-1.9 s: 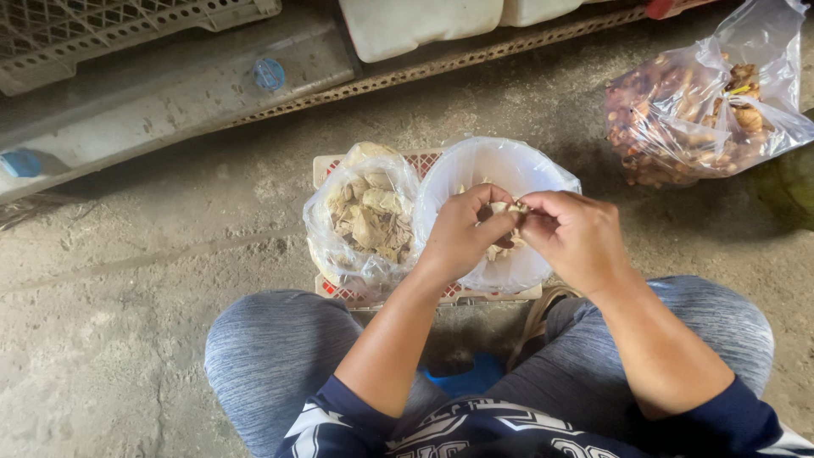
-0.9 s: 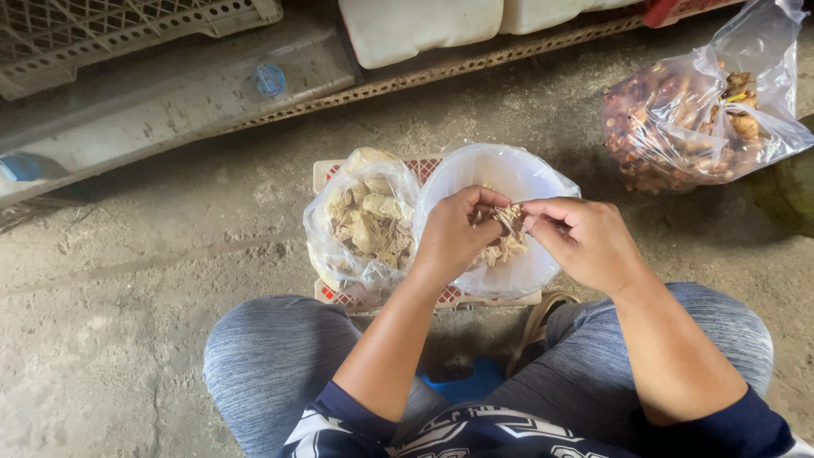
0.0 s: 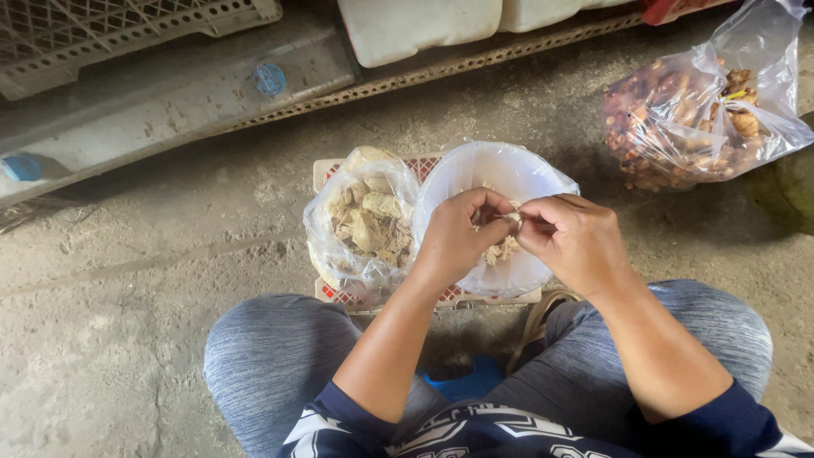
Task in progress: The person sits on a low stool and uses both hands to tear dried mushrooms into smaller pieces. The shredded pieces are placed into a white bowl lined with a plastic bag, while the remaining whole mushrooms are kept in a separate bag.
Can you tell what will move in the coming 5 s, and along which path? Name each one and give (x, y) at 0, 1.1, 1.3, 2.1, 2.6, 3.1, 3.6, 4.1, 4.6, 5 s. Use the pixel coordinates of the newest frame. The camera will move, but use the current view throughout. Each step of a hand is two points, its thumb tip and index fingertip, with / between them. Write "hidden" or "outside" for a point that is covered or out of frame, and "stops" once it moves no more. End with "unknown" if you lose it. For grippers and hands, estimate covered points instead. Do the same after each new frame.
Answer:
small pale dried mushroom piece: (511, 219) (532, 203) (566, 182) hidden hidden hidden hidden hidden hidden hidden
large pale fibrous dried mushroom piece: hidden hidden hidden hidden (366, 190) (478, 208) (486, 218) (507, 212) (521, 192) (538, 187)
yellowish dried mushroom chunk: hidden hidden hidden hidden hidden hidden hidden (477, 214) (472, 198) (379, 198)
left hand: (512, 224)/(506, 214) (512, 213)/(505, 210) (507, 214)/(488, 206) (411, 193)/(401, 168) (388, 189)/(369, 166) (488, 241)/(468, 191) (495, 239)/(484, 207) (487, 233)/(478, 207) (472, 215)/(460, 187) (377, 213)/(370, 187)
right hand: (523, 224)/(526, 210) (532, 208)/(538, 198) (552, 192)/(563, 176) (518, 215)/(504, 195) (504, 224)/(497, 205) (489, 235)/(491, 202) (492, 233)/(496, 207) (507, 220)/(504, 205) (539, 193)/(528, 181) (542, 194)/(542, 172)

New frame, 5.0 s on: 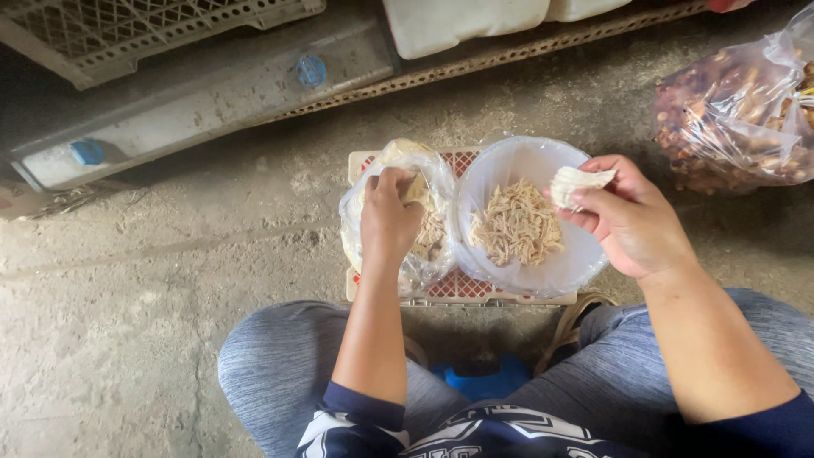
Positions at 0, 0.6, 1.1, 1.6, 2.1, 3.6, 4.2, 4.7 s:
large pale fibrous dried mushroom piece: (579, 186) (531, 201) (537, 207) (568, 191) (547, 195) (534, 206) (526, 215) (532, 209)
yellowish dried mushroom chunk: (412, 191) (407, 227) stops
left hand: (409, 206)/(403, 180) (529, 215)/(526, 202) (534, 217)/(531, 203) (525, 212)/(523, 198) (528, 214)/(532, 209) (525, 219)/(530, 203) (529, 229)/(531, 210) (533, 223)/(532, 204)
right hand: (582, 194)/(584, 170) (548, 217)/(551, 197) (552, 218)/(555, 203) (571, 195)/(565, 185) (562, 200)/(567, 186) (567, 209)/(569, 201) (548, 234)/(547, 221) (545, 228)/(549, 217)

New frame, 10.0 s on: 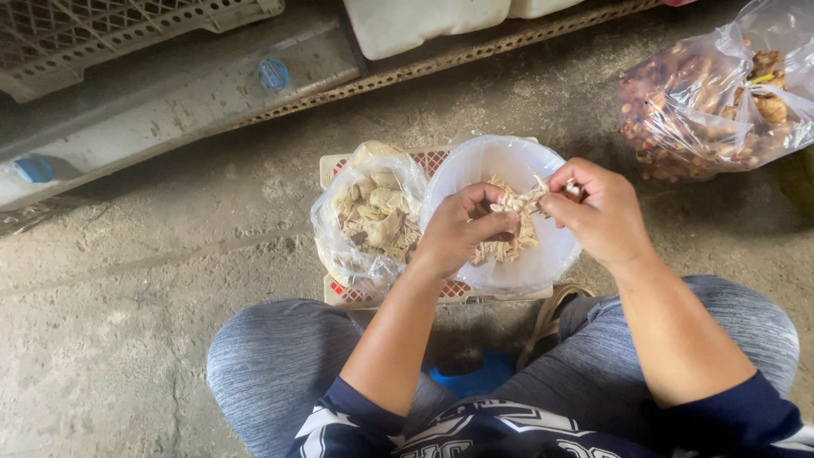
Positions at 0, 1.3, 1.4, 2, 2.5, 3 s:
large pale fibrous dried mushroom piece: (524, 200) (520, 211) (533, 207) (522, 200) (548, 196) (531, 209)
right hand: (542, 199)/(547, 195) (534, 224)/(535, 211) (543, 210)/(540, 206) (527, 211)/(530, 196) (548, 203)/(544, 196) (530, 222)/(531, 204)

